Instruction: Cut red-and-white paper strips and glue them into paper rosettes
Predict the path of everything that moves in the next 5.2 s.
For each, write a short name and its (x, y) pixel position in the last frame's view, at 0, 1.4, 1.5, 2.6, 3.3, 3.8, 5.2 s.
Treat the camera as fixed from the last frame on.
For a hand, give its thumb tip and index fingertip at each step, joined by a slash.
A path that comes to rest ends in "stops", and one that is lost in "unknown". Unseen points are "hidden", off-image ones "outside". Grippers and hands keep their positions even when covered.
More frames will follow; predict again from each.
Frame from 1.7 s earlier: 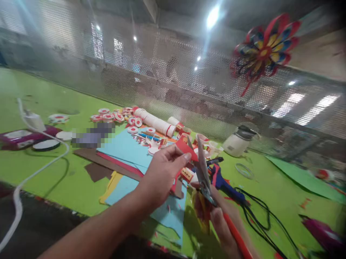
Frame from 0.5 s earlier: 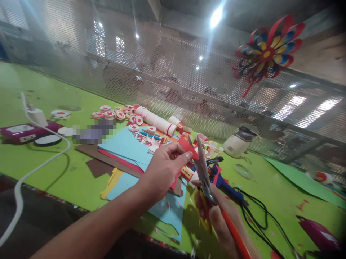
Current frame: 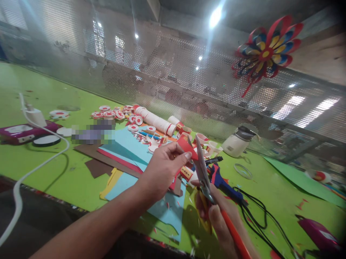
right hand: (209, 206)/(192, 185) (212, 203)/(192, 184) (210, 202)/(192, 185) (212, 200)/(191, 185) (210, 201)/(192, 188) (211, 201)/(191, 188) (215, 198)/(190, 191)

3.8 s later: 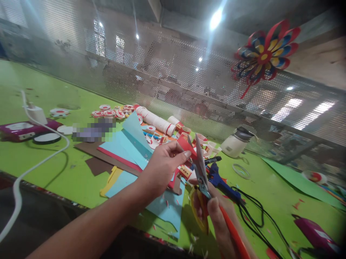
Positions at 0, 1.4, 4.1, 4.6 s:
small red paper piece: (186, 145) (186, 145) (184, 152) (185, 151)
right hand: (209, 197)/(190, 186) (213, 195)/(189, 189) (208, 193)/(188, 192) (204, 190)/(188, 189)

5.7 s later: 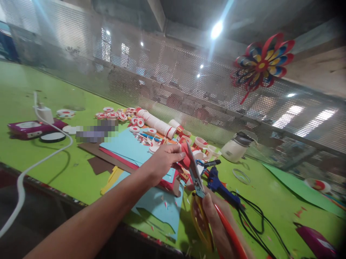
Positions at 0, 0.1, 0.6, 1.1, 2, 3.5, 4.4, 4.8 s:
scissors with red and yellow handles: (201, 192) (201, 193) (201, 191) (201, 192) (200, 192) (216, 188) (213, 186) (202, 189)
small red paper piece: (184, 153) (184, 154) (186, 155) (186, 156) (185, 156) (199, 178) (197, 163) (184, 145)
left hand: (190, 154)/(182, 160) (191, 155)/(182, 161) (191, 155)/(185, 161) (191, 155)/(184, 162) (190, 156)/(185, 162) (204, 183)/(200, 180) (201, 167)/(197, 169) (188, 150)/(185, 147)
right hand: (202, 191)/(187, 190) (202, 191)/(187, 190) (203, 190)/(188, 191) (203, 188)/(187, 192) (202, 187)/(189, 197) (202, 189)/(200, 175) (202, 184)/(198, 175) (201, 192)/(188, 185)

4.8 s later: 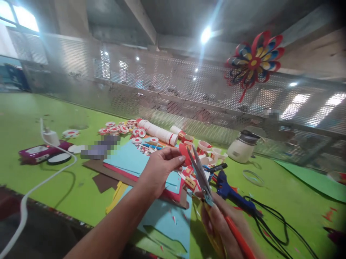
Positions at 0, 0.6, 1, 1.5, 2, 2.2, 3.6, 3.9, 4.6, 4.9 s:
left hand: (189, 159)/(186, 156) (191, 160)/(184, 153) (190, 159)/(184, 153) (189, 159)/(184, 152) (190, 159)/(185, 154) (190, 159)/(184, 153) (187, 155)/(183, 159) (186, 155)/(183, 159) (178, 149)/(182, 157) (183, 153)/(181, 158)
right hand: (208, 204)/(195, 196) (209, 208)/(194, 199) (207, 208)/(194, 199) (207, 207)/(194, 196) (206, 208)/(196, 199) (207, 208)/(195, 202) (206, 209)/(196, 203) (205, 208)/(194, 205) stops

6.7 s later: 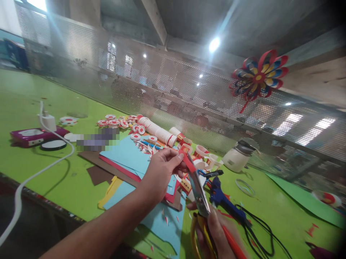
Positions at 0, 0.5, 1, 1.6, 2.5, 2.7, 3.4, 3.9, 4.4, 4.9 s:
scissors with red and yellow handles: hidden hidden hidden (205, 209) (214, 203) (212, 201) (213, 206) (255, 202) (285, 237) (253, 210)
small red paper piece: (187, 162) (187, 162) (184, 161) (188, 162) (194, 167) (193, 166) (187, 158) (184, 166) (183, 175) (185, 170)
left hand: (186, 155)/(183, 161) (187, 156)/(183, 161) (184, 155)/(182, 161) (191, 159)/(187, 165) (198, 173)/(196, 162) (197, 172)/(196, 160) (192, 166)/(190, 164) (188, 170)/(183, 169) (191, 178)/(189, 166) (190, 176)/(190, 169)

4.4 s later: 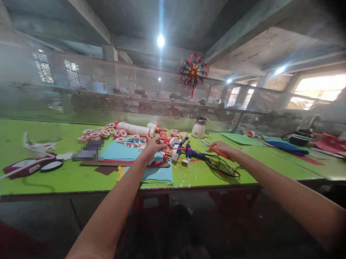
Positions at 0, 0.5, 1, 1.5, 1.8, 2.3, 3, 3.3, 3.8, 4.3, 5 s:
scissors with red and yellow handles: (216, 152) (208, 151) (204, 151) stops
small red paper piece: (164, 146) (164, 143) (163, 142) (174, 143) (179, 143) (179, 155) (174, 163) (173, 165) (174, 165) (171, 162) (158, 157)
left hand: (169, 146)/(166, 140) (168, 144)/(167, 141) (170, 146)/(167, 139) (175, 150)/(175, 137) (180, 151)/(180, 139) (180, 152)/(179, 152) (174, 162)/(174, 160) (174, 163)/(173, 162) (175, 163)/(172, 165) (171, 160)/(170, 162) (160, 156)/(156, 157)
right hand: (206, 151)/(210, 152) (203, 148)/(203, 147) (200, 141)/(200, 141) (178, 144)/(177, 148) (178, 145)/(176, 148) (178, 153)/(179, 157) (173, 166)/(173, 168) (172, 167)/(173, 170) (173, 166)/(173, 170) (172, 169)/(172, 170) (180, 158)/(179, 161)

